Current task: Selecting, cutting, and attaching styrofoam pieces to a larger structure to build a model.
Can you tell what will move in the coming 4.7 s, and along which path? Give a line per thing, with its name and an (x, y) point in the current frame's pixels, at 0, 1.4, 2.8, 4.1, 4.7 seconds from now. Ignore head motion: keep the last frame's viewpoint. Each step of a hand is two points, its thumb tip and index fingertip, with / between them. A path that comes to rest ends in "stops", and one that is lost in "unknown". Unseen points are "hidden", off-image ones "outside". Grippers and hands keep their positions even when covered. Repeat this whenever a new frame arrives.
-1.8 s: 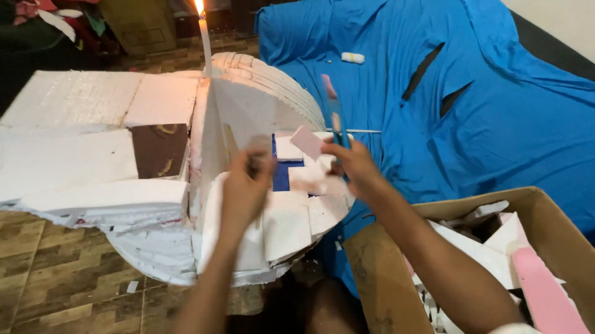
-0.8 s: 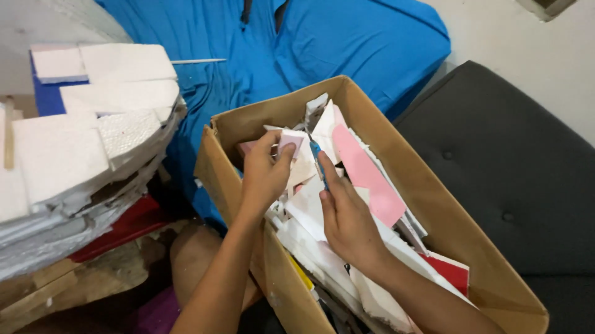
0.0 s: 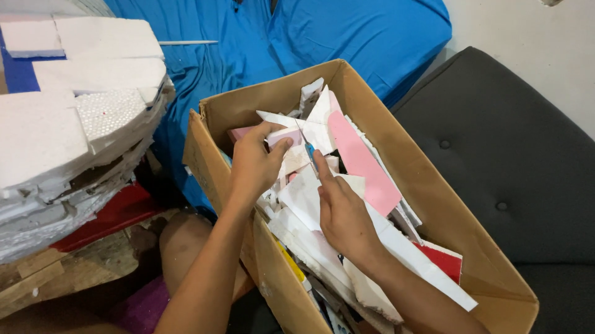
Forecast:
blue utility knife: (310, 150) (296, 152) (291, 151) (292, 177) (326, 129)
small pink styrofoam piece: (284, 139) (280, 138) (277, 140) (272, 137) (295, 149)
left hand: (286, 145)/(285, 134) (283, 142)/(278, 130) (271, 134)/(271, 125) (261, 128)/(262, 121) (291, 145)/(291, 134)
right hand: (325, 191)/(318, 153) (309, 191)/(304, 154) (304, 191)/(298, 154) (304, 223)/(299, 185) (306, 155)/(307, 140)

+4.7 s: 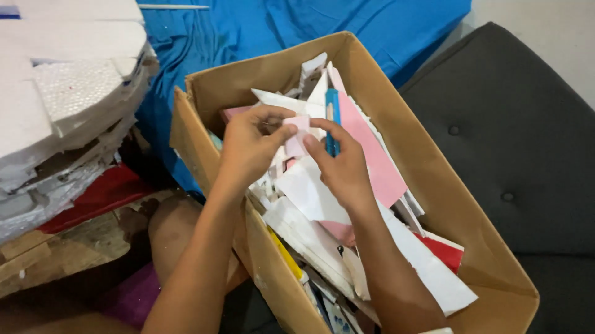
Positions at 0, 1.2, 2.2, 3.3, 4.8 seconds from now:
blue utility knife: (332, 113) (232, 19) outside (224, 14) (286, 118)
small pink styrofoam piece: (297, 135) (192, 44) (18, 16) (182, 57) (270, 101)
left hand: (292, 130)/(292, 117) (180, 56)/(163, 28) outside/(2, 11) (170, 53)/(161, 10) (265, 108)/(268, 92)
right hand: (308, 141)/(310, 125) (217, 53)/(221, 56) (69, 10)/(77, 6) (202, 70)/(208, 61) (292, 169)/(295, 121)

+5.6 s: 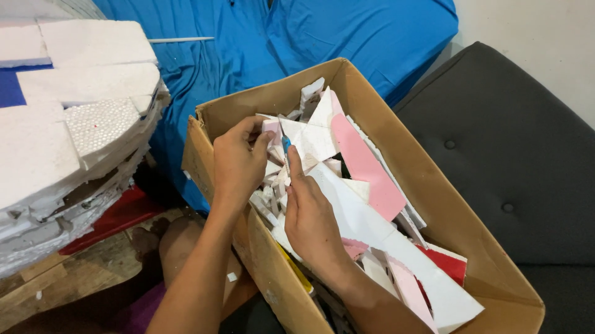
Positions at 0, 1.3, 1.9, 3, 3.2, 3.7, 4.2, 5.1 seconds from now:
blue utility knife: (286, 145) (280, 144) (279, 155) (323, 167) (329, 130) (303, 110) (311, 106) (245, 65)
small pink styrofoam piece: (271, 132) (267, 132) (265, 127) (265, 129) (275, 137) (280, 142) (281, 139) (211, 111)
left hand: (268, 137)/(268, 124) (262, 131)/(258, 120) (257, 130)/(254, 118) (259, 128)/(257, 118) (271, 136)/(269, 126) (274, 140)/(274, 131) (274, 140)/(275, 132) (207, 117)/(198, 100)
right hand: (292, 189)/(295, 146) (291, 189)/(287, 147) (289, 200)/(286, 160) (313, 203)/(318, 167) (306, 160)/(304, 148) (286, 137)/(285, 134) (291, 132)/(288, 134) (227, 115)/(224, 100)

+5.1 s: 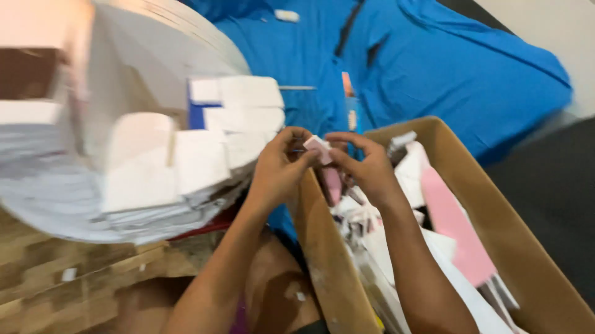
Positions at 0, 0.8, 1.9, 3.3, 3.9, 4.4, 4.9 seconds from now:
blue utility knife: (352, 118) (309, 92) (306, 98) (383, 181) (378, 183) (376, 186) (371, 240)
small pink styrofoam piece: (318, 149) (214, 105) (220, 105) (362, 160) (362, 166) (363, 169) (355, 211)
left hand: (315, 153)/(310, 140) (211, 105)/(200, 98) (201, 108)/(211, 97) (362, 166)/(360, 158) (358, 170)/(359, 159) (360, 171)/(360, 160) (355, 217)/(350, 204)
right hand: (330, 154)/(329, 142) (284, 120)/(282, 114) (283, 123)/(280, 120) (383, 214)/(391, 176) (377, 217)/(387, 181) (374, 220)/(386, 182) (365, 286)/(381, 226)

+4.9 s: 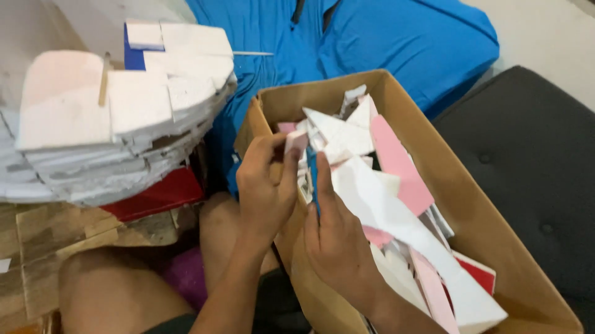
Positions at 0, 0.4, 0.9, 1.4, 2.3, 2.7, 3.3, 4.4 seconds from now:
blue utility knife: (312, 169) (353, 172) (359, 179) (355, 175) (350, 181) (349, 182) (347, 180) (342, 181)
small pink styrofoam piece: (297, 145) (343, 156) (346, 168) (346, 170) (342, 169) (341, 168) (340, 170) (335, 166)
left hand: (297, 150)/(291, 138) (337, 161)/(337, 150) (344, 159)/(342, 157) (345, 161)/(346, 157) (340, 158)/(341, 157) (339, 155)/(337, 154) (336, 159)/(336, 155) (332, 155)/(330, 154)
right hand: (310, 213)/(321, 154) (352, 219)/(368, 169) (358, 224)/(373, 177) (354, 213)/(369, 169) (351, 219)/(364, 173) (351, 219)/(361, 174) (349, 220)/(357, 174) (346, 220)/(353, 174)

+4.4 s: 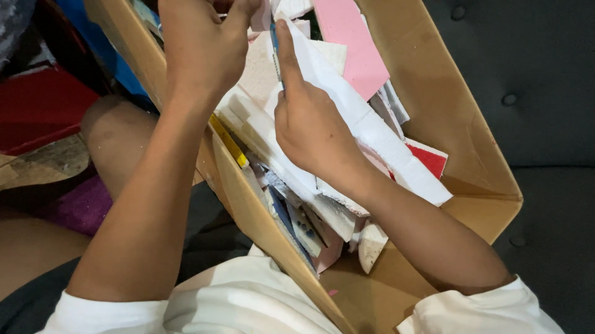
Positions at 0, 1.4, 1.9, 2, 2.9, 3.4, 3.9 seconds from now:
left hand: outside (253, 5)/outside (254, 8)/outside stops

